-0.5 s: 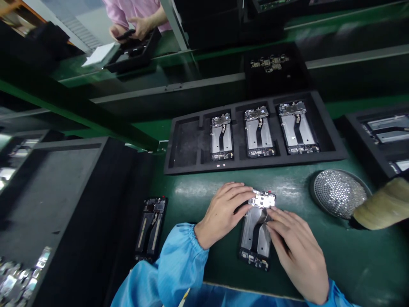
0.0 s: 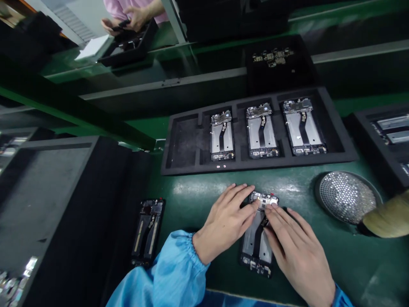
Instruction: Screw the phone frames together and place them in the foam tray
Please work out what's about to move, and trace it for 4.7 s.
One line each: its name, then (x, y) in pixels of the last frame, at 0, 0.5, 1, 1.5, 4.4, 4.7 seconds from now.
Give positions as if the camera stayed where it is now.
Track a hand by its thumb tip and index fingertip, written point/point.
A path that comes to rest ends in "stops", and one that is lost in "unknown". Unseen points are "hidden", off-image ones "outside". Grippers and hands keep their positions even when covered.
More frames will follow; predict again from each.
tape-wrapped electric screwdriver: (390, 216) (390, 216) outside outside outside outside
small circuit board: (264, 201) (289, 205) stops
left hand: (253, 214)/(260, 203) (263, 212)/(264, 210) (327, 225)/(338, 214) (346, 210)/(336, 200) unknown

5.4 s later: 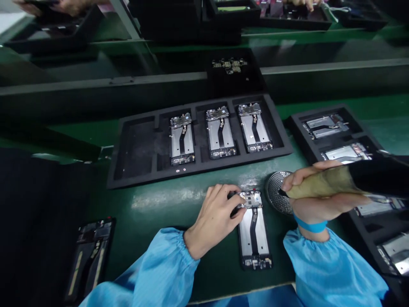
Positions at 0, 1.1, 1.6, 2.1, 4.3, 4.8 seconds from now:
phone frame with black ribbon cable: (254, 229) (254, 229) (254, 229) (254, 229) (216, 218) (128, 149)
tape-wrapped electric screwdriver: (336, 181) (329, 183) (285, 196) (272, 201) hidden hidden
small circuit board: (251, 200) (251, 200) (251, 200) (251, 200) (224, 204) (131, 135)
left hand: (241, 207)/(242, 205) (234, 212)/(241, 204) (234, 214)/(240, 205) (235, 214)/(241, 206) (224, 233)/(221, 206) (143, 154)/(128, 141)
right hand: (387, 201)/(318, 166) (378, 206)/(310, 168) (341, 223)/(270, 179) (304, 229)/(260, 185) unknown

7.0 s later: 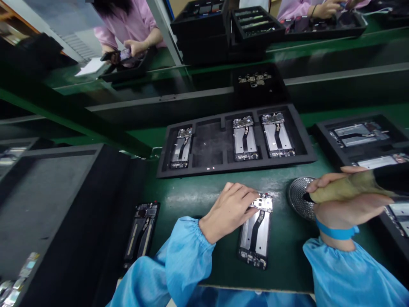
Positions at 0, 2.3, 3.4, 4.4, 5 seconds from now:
phone frame with black ribbon cable: (257, 230) (266, 233) stops
tape-wrapped electric screwdriver: (355, 186) (342, 200) (372, 197) (314, 198) (295, 196)
left hand: (259, 210)/(260, 198) (261, 213)/(268, 204) (261, 211)/(268, 203) (256, 214)/(262, 207) (257, 215)/(261, 209)
right hand: outside/(343, 171) (393, 227)/(326, 180) outside/(361, 181) (367, 223)/(298, 182) (341, 220)/(284, 183)

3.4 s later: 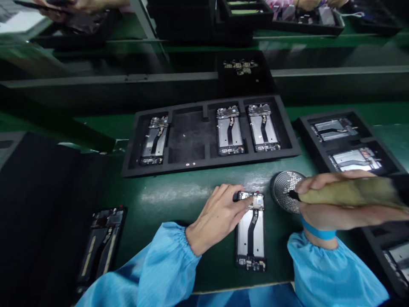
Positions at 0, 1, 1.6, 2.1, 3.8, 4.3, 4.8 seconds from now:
phone frame with black ribbon cable: (251, 231) (251, 231) (251, 231) (251, 231) (251, 231) (204, 179) (191, 135)
tape-wrapped electric screwdriver: (355, 192) (304, 197) (284, 195) (348, 196) (281, 208) (322, 203) (362, 198)
left hand: (246, 209)/(253, 200) (241, 212)/(246, 204) (242, 213)/(245, 206) (241, 211)/(245, 203) (245, 224)/(243, 203) (203, 196)/(199, 172) (245, 134)/(232, 120)
right hand: outside/(345, 176) (359, 224)/(286, 179) (334, 222)/(271, 181) (398, 224)/(330, 174) (323, 239)/(271, 195) unknown

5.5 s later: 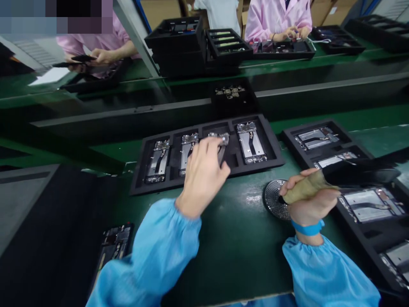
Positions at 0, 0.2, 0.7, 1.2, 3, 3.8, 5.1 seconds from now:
phone frame with black ribbon cable: (217, 152) (221, 205) (236, 245) (233, 247) (231, 247) (234, 247) (240, 239)
left hand: (220, 163)/(224, 142) (220, 225)/(230, 201) (238, 231)/(239, 217) (232, 217)/(237, 209) (231, 225)/(243, 223) (243, 232)/(251, 219) (246, 214)/(252, 214)

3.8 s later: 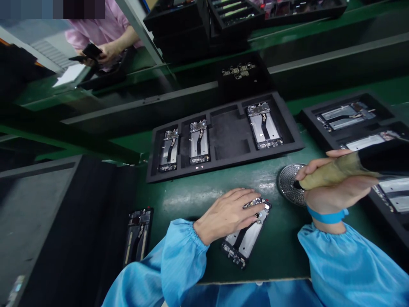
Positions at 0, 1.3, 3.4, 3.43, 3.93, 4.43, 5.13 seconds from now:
phone frame with black ribbon cable: (247, 233) (254, 226) stops
tape-wrapped electric screwdriver: (339, 169) (341, 170) (329, 191) (326, 190) (310, 190) (359, 170) (358, 188)
left hand: (256, 219)/(264, 206) (259, 201)/(266, 201) (256, 208)/(261, 201) (256, 209)/(261, 201) (257, 210)/(261, 202) (258, 206)/(262, 198) (252, 206)/(255, 200)
right hand: (385, 173)/(331, 156) (380, 177)/(331, 156) (401, 219)/(315, 172) (396, 219)/(312, 172) (361, 217)/(294, 176) outside/(347, 157) outside/(351, 163)

